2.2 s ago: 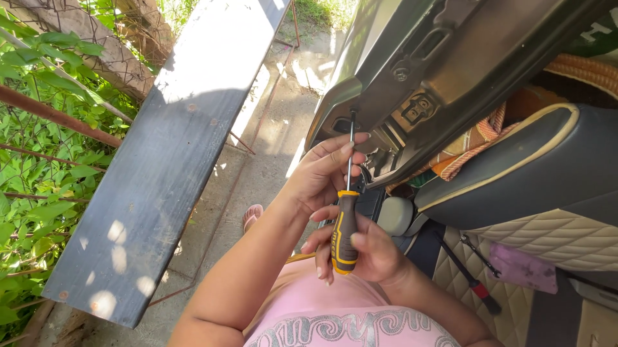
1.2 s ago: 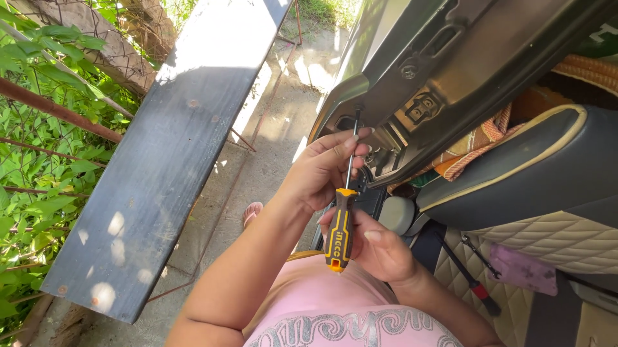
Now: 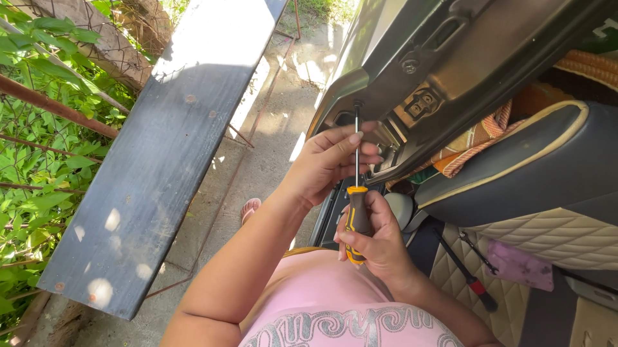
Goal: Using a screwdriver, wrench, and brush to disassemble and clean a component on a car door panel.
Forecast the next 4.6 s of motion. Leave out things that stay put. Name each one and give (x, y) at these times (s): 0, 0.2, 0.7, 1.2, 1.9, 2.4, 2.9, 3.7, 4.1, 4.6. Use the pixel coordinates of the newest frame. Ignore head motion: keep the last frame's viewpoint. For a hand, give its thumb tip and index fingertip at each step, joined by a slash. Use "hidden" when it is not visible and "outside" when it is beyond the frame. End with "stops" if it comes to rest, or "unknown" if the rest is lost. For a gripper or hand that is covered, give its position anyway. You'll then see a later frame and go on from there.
left hand: (361, 137)/(374, 126) (363, 148)/(360, 146) (352, 141)/(365, 138) (356, 150)/(363, 148) (349, 113)/(356, 117) (354, 109)/(356, 111) (352, 110)/(354, 111) (353, 109)/(358, 113) stops
right hand: (341, 237)/(348, 209) (334, 223)/(352, 205) (360, 237)/(335, 215) (355, 227)/(341, 206) (348, 219)/(356, 217) (365, 233)/(349, 224) (356, 227)/(322, 226) (356, 214)/(337, 219) (350, 215)/(336, 206) (332, 221)/(342, 213)

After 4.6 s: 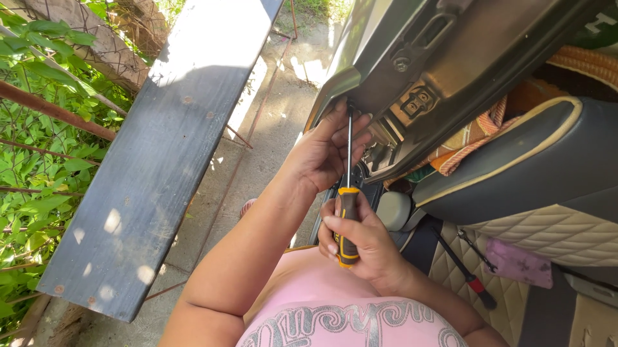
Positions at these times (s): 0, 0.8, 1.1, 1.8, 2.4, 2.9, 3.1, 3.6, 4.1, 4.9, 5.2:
right hand: (328, 221)/(338, 213) (321, 227)/(339, 217) (325, 216)/(333, 200) (360, 199)/(331, 216) (371, 210)/(333, 208) (330, 218)/(338, 215) (358, 212)/(317, 216) (353, 208)/(340, 216) (345, 212)/(339, 213) (348, 215)/(338, 210) (362, 202)/(336, 210)

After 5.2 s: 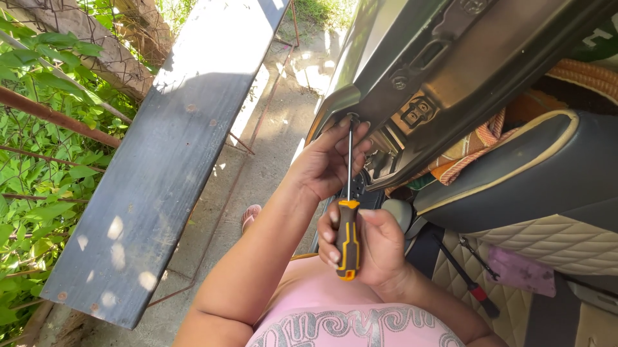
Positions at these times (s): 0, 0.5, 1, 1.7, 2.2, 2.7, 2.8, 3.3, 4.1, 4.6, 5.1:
right hand: (363, 214)/(338, 222) (348, 223)/(347, 227) (353, 225)/(337, 228) (354, 228)/(345, 201) (359, 224)/(339, 235) (357, 223)/(324, 226) (354, 224)/(325, 225) (361, 217)/(327, 222) (351, 225)/(340, 227) (358, 226)/(333, 231) (353, 215)/(325, 214)

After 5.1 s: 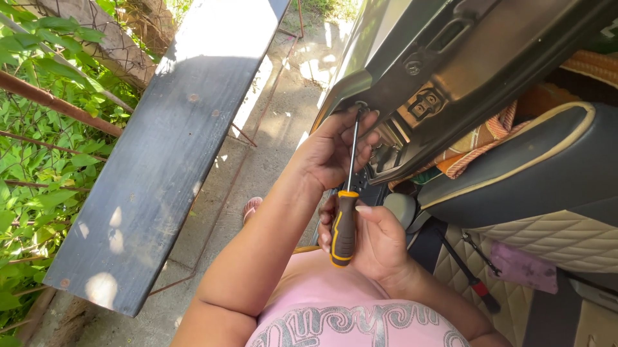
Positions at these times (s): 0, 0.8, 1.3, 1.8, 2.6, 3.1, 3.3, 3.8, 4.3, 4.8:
yellow and gray screwdriver: (348, 196) (349, 197) (347, 197) (362, 201) (347, 198) (354, 198) (359, 199) (356, 201) (351, 194) (355, 198)
right hand: (359, 206)/(330, 204) (359, 220)/(332, 211) (360, 213)/(326, 210) (360, 228)/(346, 217) (349, 216)/(335, 213) (345, 213)/(343, 211) (352, 203)/(345, 216) (349, 204)/(346, 220) (346, 199)/(333, 201) (351, 204)/(349, 203)

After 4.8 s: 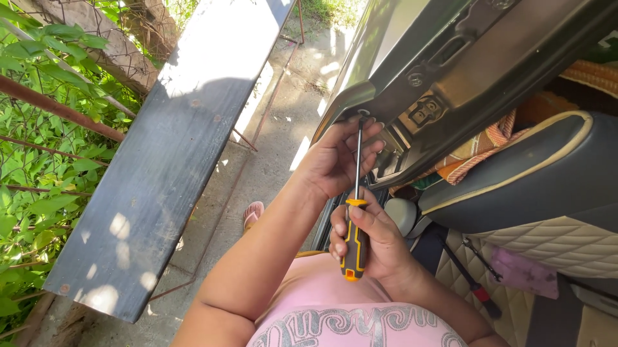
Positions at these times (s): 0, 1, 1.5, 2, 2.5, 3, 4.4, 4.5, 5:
yellow and gray screwdriver: (356, 203) (356, 203) (364, 226) (429, 228) (422, 219) (408, 210) (371, 215) (365, 222) (342, 218)
small black screw: (362, 117) (360, 125) (365, 174) (367, 199) (367, 207) (365, 199) (331, 178) (329, 179) (313, 179)
left hand: (357, 123)/(371, 121) (356, 128)/(373, 126) (366, 185)/(376, 169) (371, 205)/(378, 188) (365, 212)/(368, 199) (360, 196)/(375, 187) (326, 174)/(338, 177) (325, 176)/(339, 179) (307, 176)/(318, 178)
right hand: (353, 210)/(350, 208) (340, 208)/(350, 200) (348, 246)/(360, 228) (388, 234)/(408, 212) (370, 220)/(376, 201) (366, 203)/(374, 196) (361, 220)/(367, 202) (352, 226)/(357, 206) (341, 224)/(341, 209)

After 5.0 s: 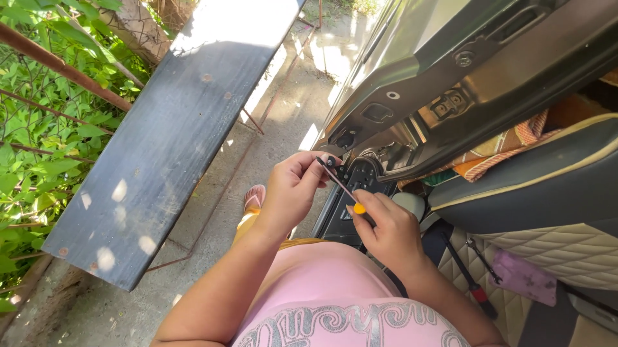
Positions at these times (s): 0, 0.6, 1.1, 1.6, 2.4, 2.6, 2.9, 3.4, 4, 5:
yellow and gray screwdriver: (355, 203) (346, 202) (482, 248) (480, 249) (475, 251) (509, 208) (536, 223) (496, 216) (484, 214) (516, 219)
small black screw: (330, 161) (319, 159) (299, 149) (311, 152) (297, 147) (297, 146) (284, 146) (284, 148) (261, 143) hidden
black brush with red collar: (466, 278) (466, 278) (466, 278) (477, 267) (459, 271) hidden (399, 189) hidden hidden hidden
left hand: (324, 157)/(334, 161) (314, 157)/(326, 160) (294, 144)/(306, 149) (308, 148)/(317, 155) (293, 144)/(305, 148) (292, 143)/(306, 148) (279, 143)/(292, 146) (279, 145)/(294, 149) (253, 142)/(269, 141) (101, 287)/(91, 274)
right hand: (354, 210)/(355, 194) (345, 209)/(344, 196) (481, 252)/(486, 246) (457, 280)/(473, 268) (458, 260)/(457, 259) (467, 198)/(468, 187) (510, 195)/(529, 179) (463, 182)/(468, 175) (452, 190)/(458, 179) (472, 194)/(486, 184)

